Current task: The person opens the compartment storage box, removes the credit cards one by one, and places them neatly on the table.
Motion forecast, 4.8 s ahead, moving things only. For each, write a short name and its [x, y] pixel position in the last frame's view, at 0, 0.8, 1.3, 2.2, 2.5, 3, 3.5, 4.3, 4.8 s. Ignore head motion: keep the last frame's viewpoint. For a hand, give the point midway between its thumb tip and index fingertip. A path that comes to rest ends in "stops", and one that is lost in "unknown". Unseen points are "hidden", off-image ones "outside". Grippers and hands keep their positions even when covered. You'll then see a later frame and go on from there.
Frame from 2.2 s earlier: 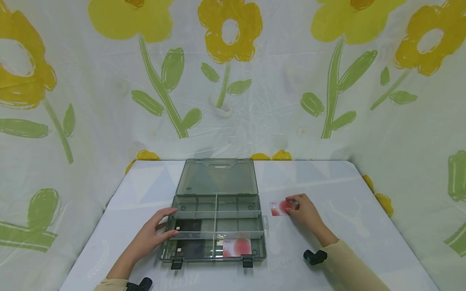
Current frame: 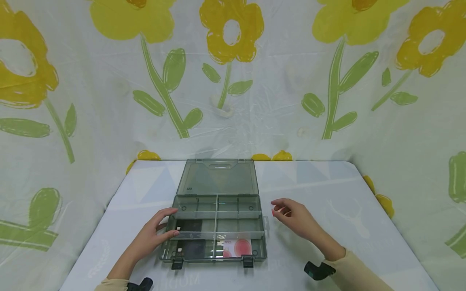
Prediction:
red and white credit card: [237, 247] [237, 247] [237, 247] [230, 248] [229, 248] [230, 248] [229, 247] [223, 246] [224, 246]
right hand: [272, 210] [253, 235] [244, 247] [241, 246] [240, 246] [241, 247] [242, 244] [234, 237] [231, 235]

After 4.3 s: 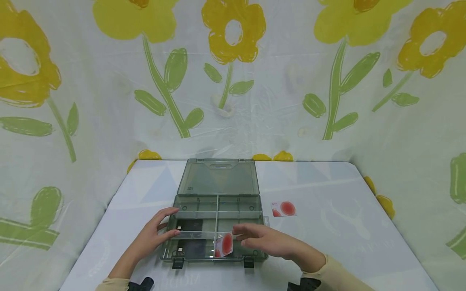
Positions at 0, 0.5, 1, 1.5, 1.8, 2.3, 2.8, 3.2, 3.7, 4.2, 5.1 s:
red and white credit card: [224, 246] [225, 246] [225, 246] [225, 246] [225, 246] [229, 245] [238, 241] [250, 235] [269, 226] [282, 223] [288, 226]
right hand: [235, 237] [232, 235] [225, 241] [224, 242] [225, 242] [230, 241] [240, 237] [253, 231] [272, 223] [288, 219] [294, 223]

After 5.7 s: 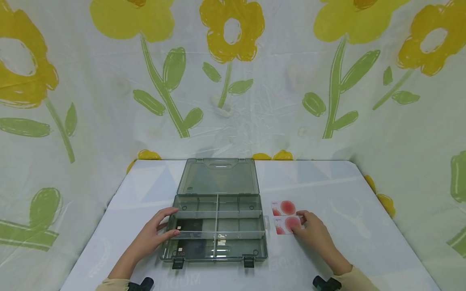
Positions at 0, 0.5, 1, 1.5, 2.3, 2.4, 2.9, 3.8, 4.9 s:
right hand: [294, 223] [295, 223] [295, 223] [293, 222] [285, 218] [282, 217] [265, 212] [236, 215] [198, 216]

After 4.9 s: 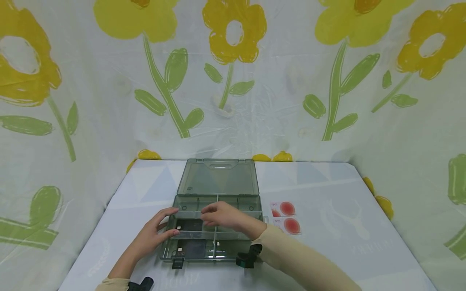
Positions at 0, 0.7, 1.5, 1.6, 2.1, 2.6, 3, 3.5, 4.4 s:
right hand: [198, 216] [187, 224] [188, 224] [188, 224] [192, 217] [190, 212] [186, 216] [181, 220] [185, 219]

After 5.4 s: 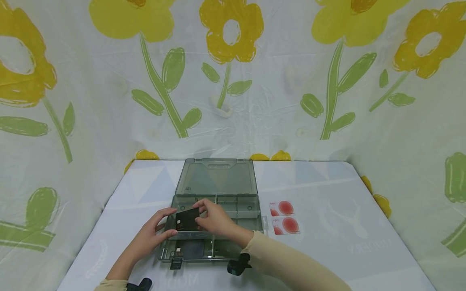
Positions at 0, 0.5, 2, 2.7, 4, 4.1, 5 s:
black credit card: [188, 220] [193, 218] [239, 213] [266, 209] [307, 204] stops
right hand: [192, 216] [198, 215] [243, 209] [271, 206] [311, 202] stops

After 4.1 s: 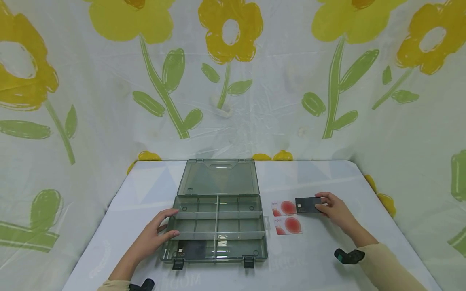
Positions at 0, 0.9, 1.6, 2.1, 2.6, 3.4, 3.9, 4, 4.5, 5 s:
right hand: [315, 202] [314, 204] [315, 205] [315, 206] [312, 205] [298, 206] [278, 211] [274, 212] [252, 217] [224, 228]

